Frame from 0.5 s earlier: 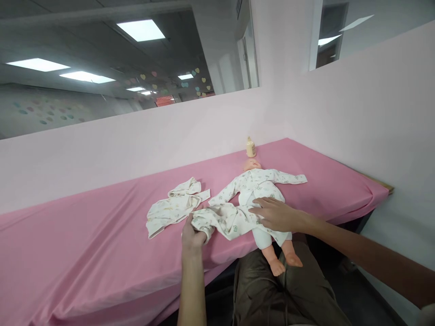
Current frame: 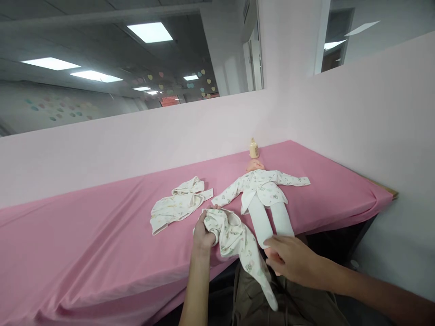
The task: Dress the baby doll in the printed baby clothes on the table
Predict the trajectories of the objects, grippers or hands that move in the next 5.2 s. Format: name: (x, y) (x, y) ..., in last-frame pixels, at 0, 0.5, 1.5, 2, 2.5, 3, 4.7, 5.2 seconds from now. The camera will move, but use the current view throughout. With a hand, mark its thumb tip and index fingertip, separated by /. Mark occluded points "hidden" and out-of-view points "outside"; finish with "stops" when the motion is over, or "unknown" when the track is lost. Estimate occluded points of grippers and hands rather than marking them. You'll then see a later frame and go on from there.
printed baby pants: (237, 239) (240, 243) (267, 284) (278, 287) (276, 293) (272, 292) (263, 263) (262, 242)
left hand: (210, 212)/(213, 205) (226, 216)/(227, 214) (255, 251)/(261, 240) (262, 242)/(270, 248) (256, 237)/(266, 232) (261, 243)/(266, 237) (278, 260)/(272, 247) unknown
right hand: (272, 256)/(268, 255) (264, 235)/(265, 218) (264, 221)/(265, 212) (262, 226)/(263, 215) (255, 253)/(269, 265) (260, 281)/(253, 265) (276, 261)/(277, 254) (273, 227)/(268, 223)

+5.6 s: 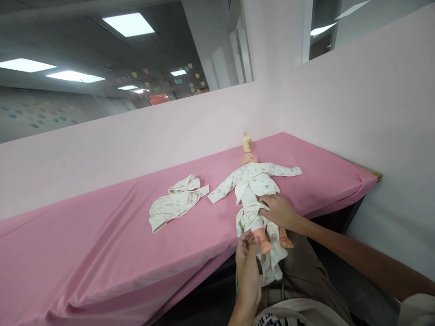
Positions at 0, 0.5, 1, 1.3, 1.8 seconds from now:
left hand: (256, 237)/(251, 232) (244, 219)/(242, 217) (234, 219)/(235, 221) (235, 221)/(236, 224) (244, 204)/(244, 198)
right hand: (262, 208)/(260, 205) (260, 207)/(263, 204) (271, 219)/(279, 218) (263, 197)/(269, 202) (230, 197)/(236, 202)

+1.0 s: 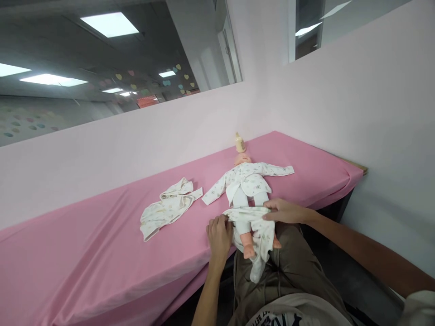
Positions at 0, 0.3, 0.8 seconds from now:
left hand: (227, 222)/(229, 223) (229, 224)/(230, 227) (235, 206)/(236, 200)
right hand: (263, 219)/(271, 218) (254, 198)/(261, 202) (221, 200)/(228, 204)

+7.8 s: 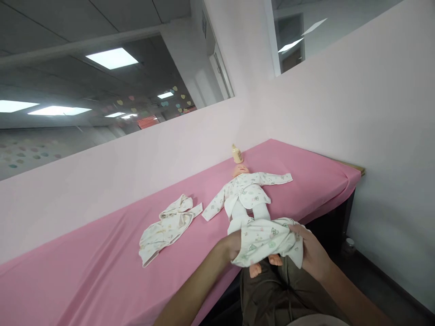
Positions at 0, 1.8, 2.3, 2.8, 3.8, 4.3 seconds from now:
printed baby pants: (266, 241) (262, 262) (263, 260) (272, 267) (281, 261) (277, 256)
left hand: (259, 220)/(262, 238) (268, 211)/(262, 209) (271, 211)/(266, 210) (274, 217)/(269, 216) (278, 225)/(266, 212) (292, 281)/(275, 237)
right hand: (286, 225)/(275, 224) (261, 243)/(258, 241) (256, 256)/(256, 248) (277, 249)/(277, 245) (289, 241)/(278, 238) (282, 235)/(271, 232)

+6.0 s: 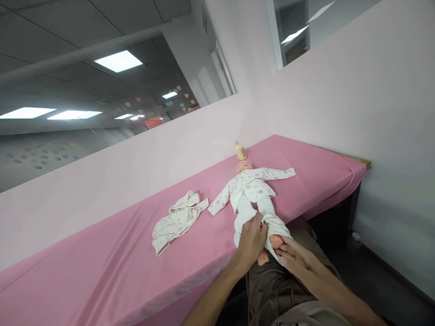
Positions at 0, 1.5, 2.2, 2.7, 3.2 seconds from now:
printed baby pants: (271, 231) (269, 232) (265, 226) (266, 218) (266, 219)
left hand: (261, 224)/(262, 227) (244, 236)/(244, 227) (235, 224)/(235, 226) (238, 208)/(238, 206) (236, 217)/(241, 210)
right hand: (281, 256)/(272, 234) (275, 216)/(272, 215) (275, 206)/(276, 209) (280, 202)/(283, 204) (276, 204)/(281, 203)

